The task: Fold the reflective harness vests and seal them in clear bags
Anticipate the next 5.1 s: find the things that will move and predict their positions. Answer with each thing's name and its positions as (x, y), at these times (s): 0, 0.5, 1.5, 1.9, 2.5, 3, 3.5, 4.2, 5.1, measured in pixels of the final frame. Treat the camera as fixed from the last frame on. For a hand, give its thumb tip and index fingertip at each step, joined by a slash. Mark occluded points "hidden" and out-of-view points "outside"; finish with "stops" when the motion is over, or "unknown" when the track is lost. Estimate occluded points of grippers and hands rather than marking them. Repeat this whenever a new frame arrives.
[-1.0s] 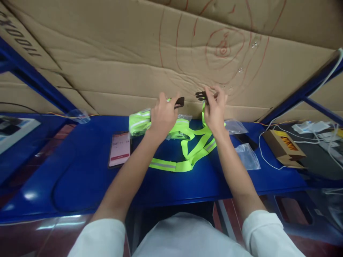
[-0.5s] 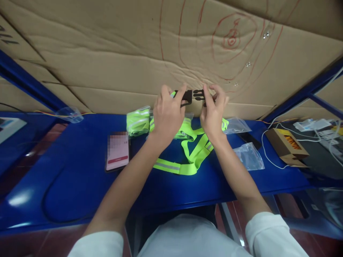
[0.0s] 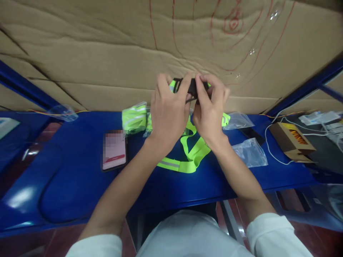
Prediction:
neon reflective harness vest: (189, 141) (192, 134) (198, 137) (194, 136) (193, 133) (189, 135) (192, 138) (194, 133) (192, 129)
left hand: (187, 97)/(191, 75) (181, 90)/(182, 66) (208, 100)/(209, 93) (200, 91)/(194, 81) (193, 87)/(193, 100) (201, 100)/(201, 90) (207, 120)/(206, 112) (208, 127)/(206, 124) (201, 86)/(200, 96)
right hand: (199, 98)/(189, 71) (186, 106)/(188, 79) (220, 79)/(209, 97) (205, 86)/(185, 92) (200, 83)/(184, 88) (195, 96)/(195, 75) (202, 95)/(193, 85) (207, 97)/(203, 97) (203, 102)/(203, 76)

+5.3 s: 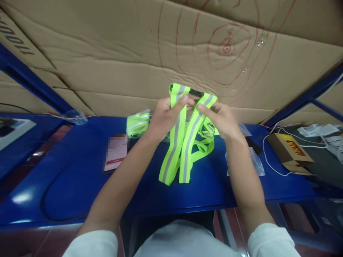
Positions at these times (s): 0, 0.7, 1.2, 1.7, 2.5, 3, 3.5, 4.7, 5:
neon reflective harness vest: (188, 133) (187, 137) (190, 139) (191, 140) (201, 130) (192, 128) (200, 127) (193, 135) (195, 132)
left hand: (193, 96)/(195, 104) (199, 118)/(198, 103) (206, 138)/(207, 128) (207, 133)/(206, 122) (215, 142)/(215, 139) (210, 134)/(209, 135) (212, 138)/(216, 136) (208, 140)/(208, 136) (208, 140)/(208, 131)
right hand: (196, 106)/(192, 105) (192, 116)/(197, 89) (208, 98)/(204, 110) (201, 108)/(198, 111) (210, 95)/(207, 111) (191, 130)/(183, 109) (206, 96)/(205, 105) (187, 122)/(186, 99) (190, 118)/(193, 98)

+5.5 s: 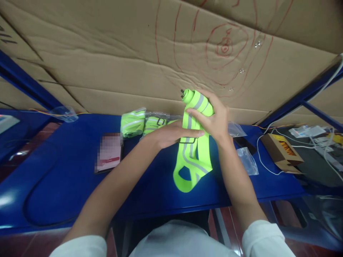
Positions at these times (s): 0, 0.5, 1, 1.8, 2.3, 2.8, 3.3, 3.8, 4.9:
neon reflective harness vest: (194, 132) (199, 112) (222, 100) (193, 121) (202, 121) (213, 123) (195, 121) (199, 113) (193, 118)
left hand: (208, 137)/(209, 127) (195, 123)/(193, 116) (205, 134)/(201, 122) (201, 140)/(203, 123) (209, 148)/(211, 138) (221, 151)/(221, 148) (197, 138)/(198, 131) (207, 144)/(204, 131) (202, 134)/(201, 126)
right hand: (186, 112)/(193, 91) (194, 112)/(203, 83) (219, 87)/(232, 76) (182, 116)/(183, 91) (192, 118)/(197, 90) (205, 110)/(216, 80) (200, 101)/(191, 107) (195, 107)/(201, 90) (189, 108)/(198, 94)

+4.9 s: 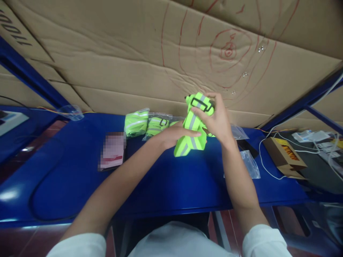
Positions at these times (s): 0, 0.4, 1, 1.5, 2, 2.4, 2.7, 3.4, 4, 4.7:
neon reflective harness vest: (196, 120) (199, 119) (192, 113) (189, 112) (198, 125) (184, 107) (186, 106) (184, 102) (200, 112) (193, 120)
clear plastic bag: (239, 133) (239, 133) (239, 133) (239, 133) (239, 133) (239, 133) (239, 133) (235, 132) (221, 122) (193, 101)
left hand: (204, 136)/(203, 128) (206, 140)/(209, 138) unknown
right hand: (192, 110)/(201, 96) (205, 99)/(199, 103) (198, 100)/(193, 99) (192, 109)/(194, 107) (193, 109)/(186, 119) (193, 102)/(183, 108) (184, 113)/(186, 110) (242, 110)/(244, 119) (209, 105)/(206, 100) (210, 110)/(200, 104)

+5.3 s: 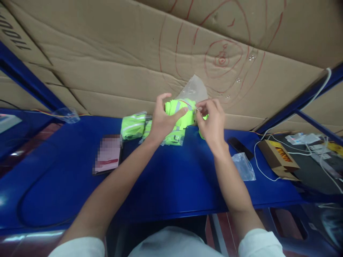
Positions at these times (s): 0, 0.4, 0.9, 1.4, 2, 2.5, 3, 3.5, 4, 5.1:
neon reflective harness vest: (180, 114) (174, 104) (169, 101) (170, 100) (172, 101) (174, 101) (174, 98) (180, 94) (186, 95) (185, 106)
clear plastic bag: (193, 93) (190, 84) (183, 92) (186, 93) (187, 96) (189, 94) (180, 88) (186, 82) (189, 84) (181, 111)
left hand: (186, 110)/(171, 96) (180, 104)/(171, 93) (176, 98)/(166, 87) (174, 96)/(163, 88) (167, 93)/(161, 89) (170, 94)/(173, 98) (175, 96)/(163, 100) (183, 97)/(171, 99) (180, 94)/(174, 101) (194, 125)/(179, 92)
right hand: (200, 111)/(196, 108) (194, 111)/(193, 110) (188, 117)/(188, 118) (183, 117)/(185, 122) (182, 121)/(179, 125) (185, 117)/(185, 121) (180, 118)/(183, 115) (183, 114)/(190, 106) (184, 110)/(195, 102) (198, 97)/(195, 108)

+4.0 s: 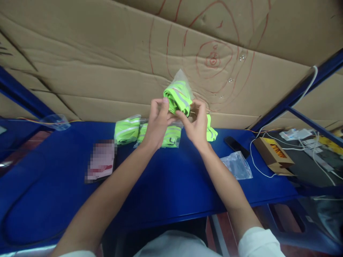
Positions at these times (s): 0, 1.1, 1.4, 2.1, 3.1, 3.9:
neon reflective harness vest: (178, 98) (178, 108) (172, 111) (174, 120) (164, 114) (167, 117)
clear plastic bag: (181, 87) (174, 114) (163, 129) (163, 136) (156, 136) (162, 139)
left hand: (171, 97)/(167, 105) (188, 127)/(171, 95) (179, 118)/(171, 103) (181, 120)/(178, 113) (172, 106)/(162, 104) unknown
right hand: (177, 113)/(188, 104) (190, 100)/(188, 110) (190, 115)/(187, 102) (181, 120)/(187, 113) (175, 120)/(174, 123) (178, 121)/(172, 118)

